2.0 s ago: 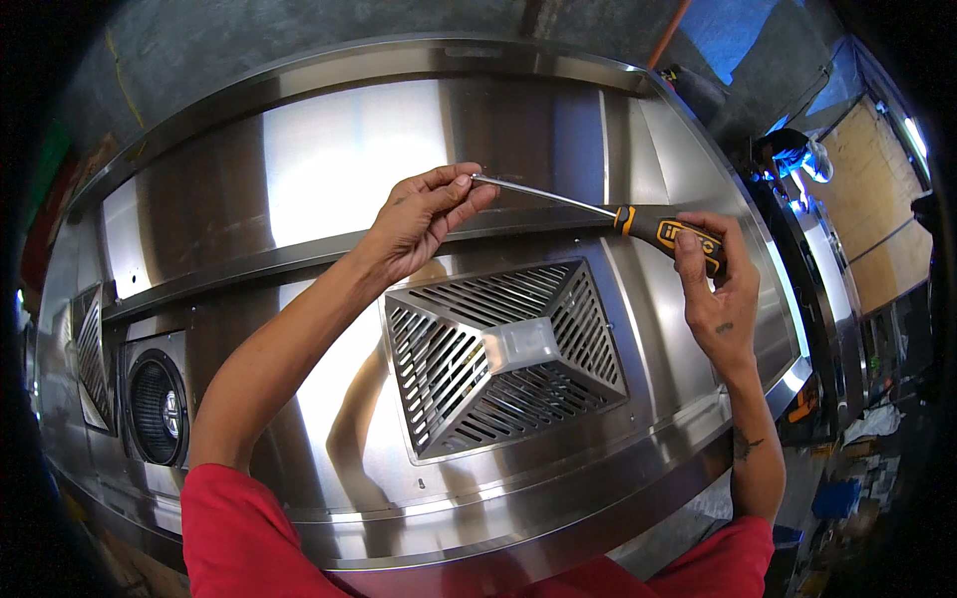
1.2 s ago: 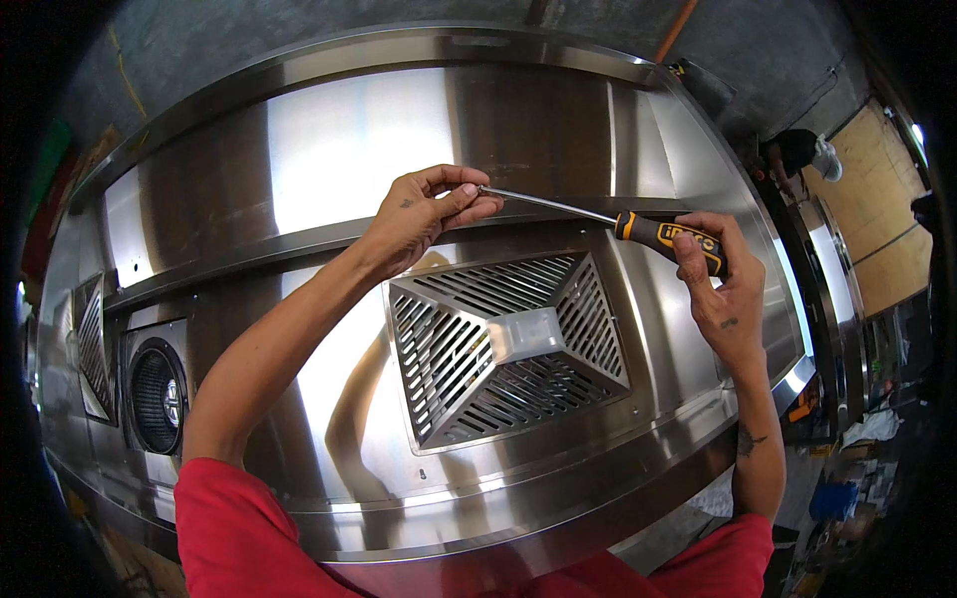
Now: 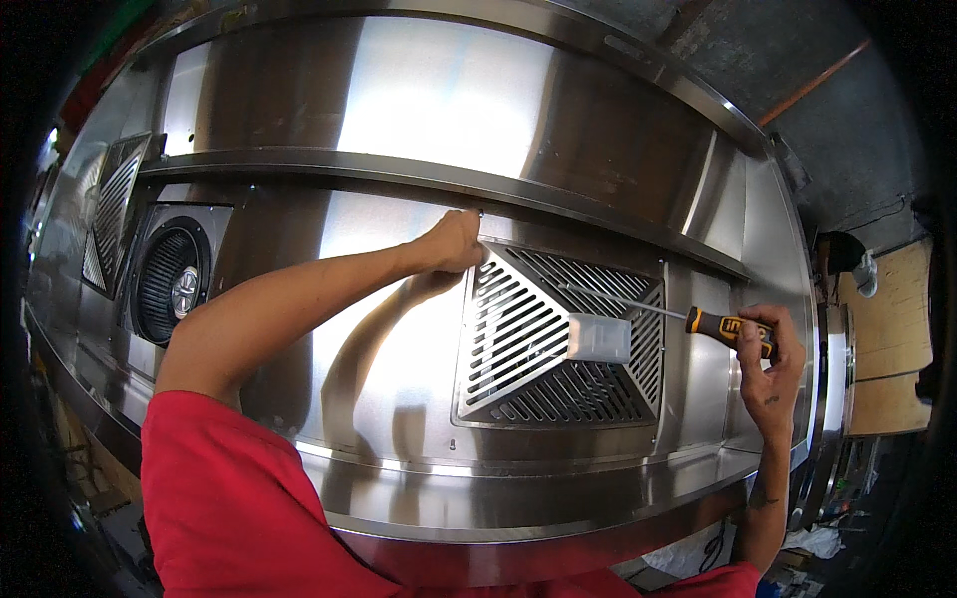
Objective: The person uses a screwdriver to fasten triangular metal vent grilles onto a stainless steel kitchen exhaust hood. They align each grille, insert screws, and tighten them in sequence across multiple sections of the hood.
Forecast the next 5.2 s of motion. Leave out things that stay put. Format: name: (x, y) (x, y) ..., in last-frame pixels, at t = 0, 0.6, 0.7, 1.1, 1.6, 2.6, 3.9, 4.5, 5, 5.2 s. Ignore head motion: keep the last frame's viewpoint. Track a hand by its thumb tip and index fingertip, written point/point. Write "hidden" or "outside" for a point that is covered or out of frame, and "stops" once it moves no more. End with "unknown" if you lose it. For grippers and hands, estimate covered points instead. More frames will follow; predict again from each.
black and yellow screwdriver: (703, 321) (616, 349) (602, 346) (563, 337) (558, 340) (514, 336) (409, 320) (472, 272) (497, 293) (518, 265)
small silver screw: (564, 287) (486, 323) (471, 323) (450, 322) (449, 322) (431, 321) hidden hidden hidden hidden
left hand: (474, 246)/(469, 243) (483, 253)/(484, 236) (483, 257)/(483, 236) (485, 264)/(490, 238) (485, 261)/(491, 235) (486, 261)/(494, 237) (488, 265)/(498, 238) (456, 322)/(488, 294) (511, 333)/(495, 310) (523, 323)/(511, 283)
right hand: (747, 324)/(746, 318) (653, 362)/(667, 338) (635, 359)/(650, 333) (596, 357)/(608, 324) (588, 358)/(601, 325) (539, 358)/(545, 323) (418, 358)/(399, 329) (449, 282)/(501, 258) (509, 320)/(521, 274) (511, 283)/(553, 254)

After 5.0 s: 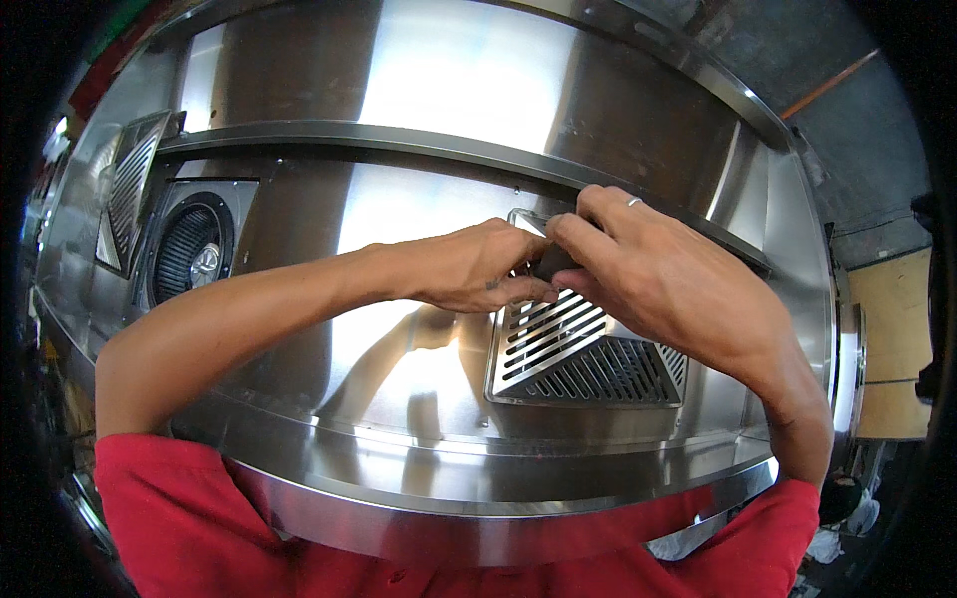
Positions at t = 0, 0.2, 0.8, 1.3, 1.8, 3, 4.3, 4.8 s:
black and yellow screwdriver: (547, 262) (568, 234) (579, 252) (579, 256) (577, 240) (588, 254) (569, 243) (569, 251)
left hand: (560, 303)/(539, 282) (572, 292)/(558, 254) (563, 302)/(567, 274) (567, 299)/(575, 261) (566, 286)/(570, 243) (567, 295)/(571, 263) (552, 290)/(549, 268) (552, 290)/(553, 269)
right hand: (565, 286)/(576, 241) (562, 251)/(602, 225) (591, 285)/(609, 238) (613, 287)/(611, 240) (625, 273)/(595, 220) (610, 279)/(618, 244) (559, 268)/(592, 227) (546, 278)/(600, 237)

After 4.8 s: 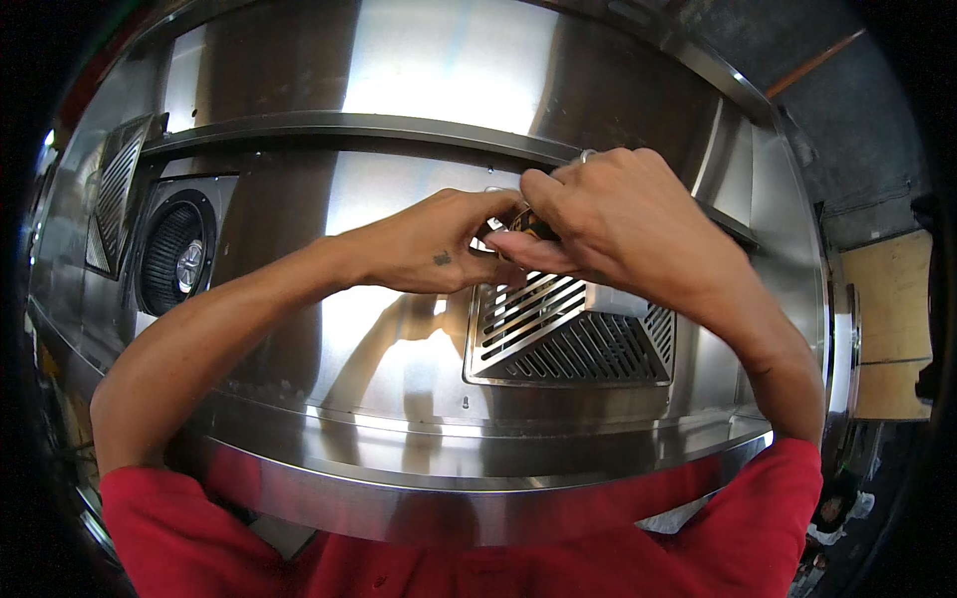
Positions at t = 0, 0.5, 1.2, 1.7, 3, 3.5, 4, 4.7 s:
black and yellow screwdriver: (526, 224) (535, 223) (508, 236) (522, 243) (521, 247) (518, 228) (519, 241) (516, 245)
right hand: (498, 251)/(555, 208) (515, 239)/(559, 203) (525, 277)/(518, 202) (544, 268)/(542, 216) (527, 271)/(546, 217) (535, 255)/(546, 205) (515, 265)/(540, 212) (502, 269)/(534, 213)

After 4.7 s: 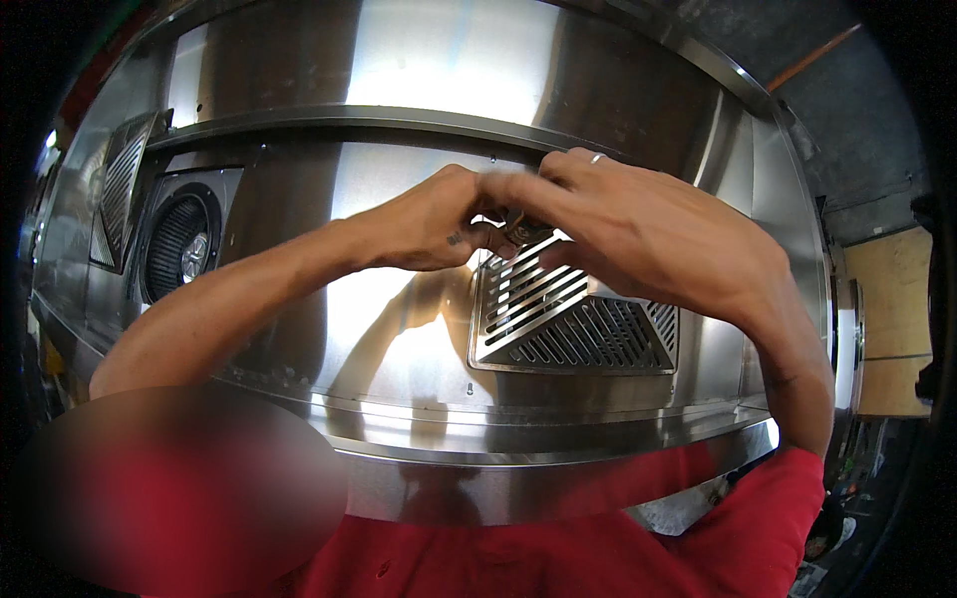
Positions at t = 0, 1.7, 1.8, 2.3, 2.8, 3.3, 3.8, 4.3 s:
black and yellow screwdriver: (523, 229) (525, 223) (531, 219) (523, 206) (523, 217) (524, 219) (542, 195) (551, 208)
left hand: (504, 246)/(522, 228) (530, 267)/(536, 226) (527, 264)/(535, 223) (534, 255)/(530, 217) (523, 261)/(520, 236) (521, 247)/(528, 223) (529, 240)/(532, 219) (541, 259)/(544, 232)
right hand: (510, 250)/(541, 197) (506, 240)/(553, 203) (512, 237)/(554, 200) (525, 222)/(549, 189) (534, 238)/(542, 195) (547, 238)/(537, 190) (527, 207)/(564, 174) (526, 215)/(586, 201)

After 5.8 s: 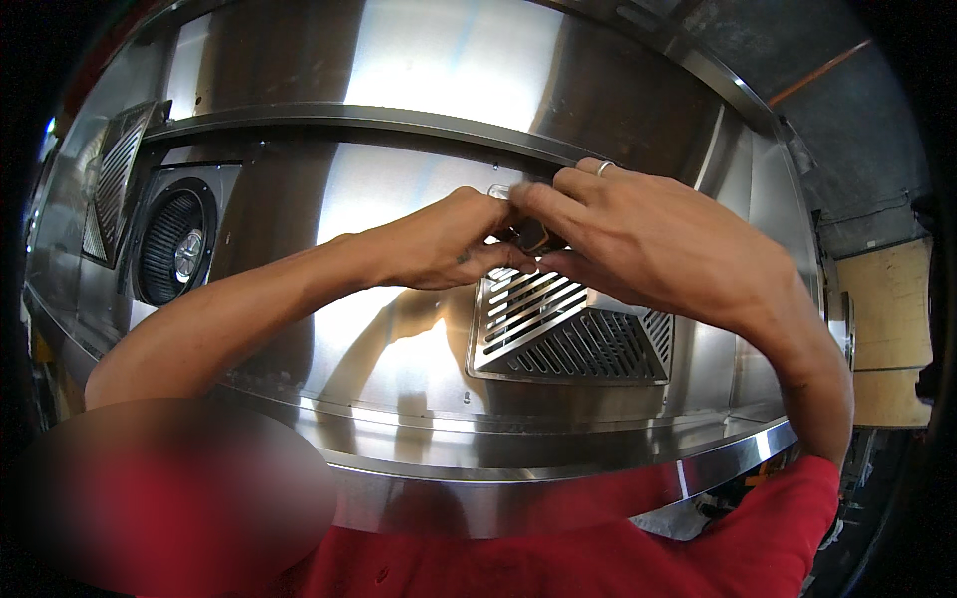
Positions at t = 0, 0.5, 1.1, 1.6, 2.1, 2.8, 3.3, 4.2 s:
black and yellow screwdriver: (529, 235) (523, 231) (689, 255) (774, 300) (799, 325) (792, 347) hidden (171, 97)
left hand: (529, 260)/(523, 251) (505, 264)/(520, 240) (545, 259)/(540, 247) (514, 326)/(489, 301) (454, 350)/(426, 320) unknown
right hand: (549, 256)/(558, 209) (514, 255)/(557, 224) (770, 277)/(763, 239) (797, 333)/(803, 299) (816, 350)/(822, 326) (823, 388)/(873, 341) unknown

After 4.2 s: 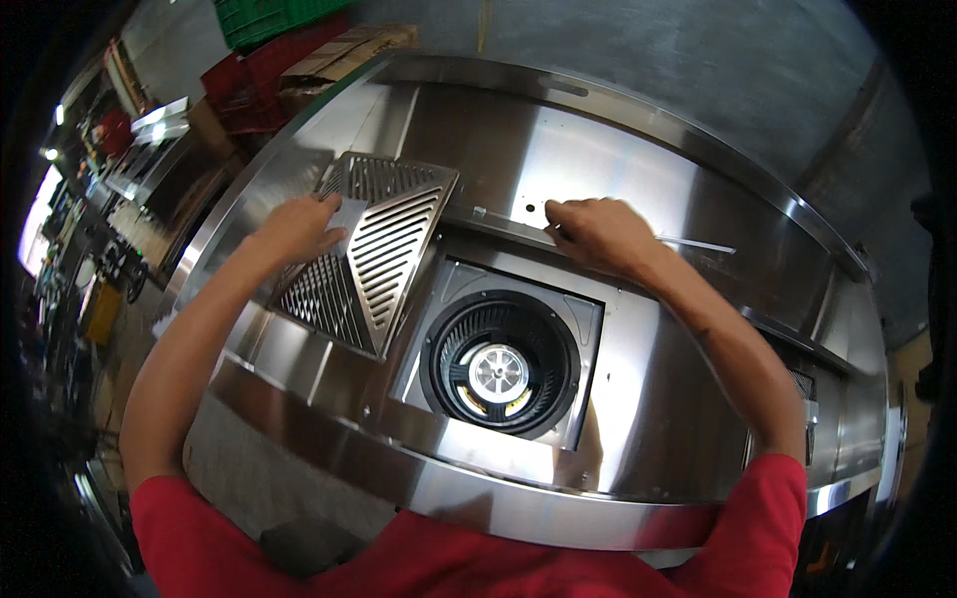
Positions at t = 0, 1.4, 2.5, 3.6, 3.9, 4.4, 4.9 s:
black and yellow screwdriver: (636, 236) hidden (628, 370) (620, 372) (617, 373) (607, 371) (683, 309)
pyramid-shaped slotted steel grille: (359, 247) (393, 237) (510, 344) stops
small silver screw: hidden hidden (616, 373) (608, 373) (607, 373) (617, 367) (630, 358)
left hand: (344, 234)/(329, 211) (354, 228)/(370, 168) (490, 356)/(535, 311) stops
right hand: (564, 236)/(559, 220) (504, 224)/(509, 217) (622, 381)/(624, 376) (611, 379)/(613, 378) (610, 380)/(611, 379) (602, 378)/(607, 373) (676, 330)/(675, 286)

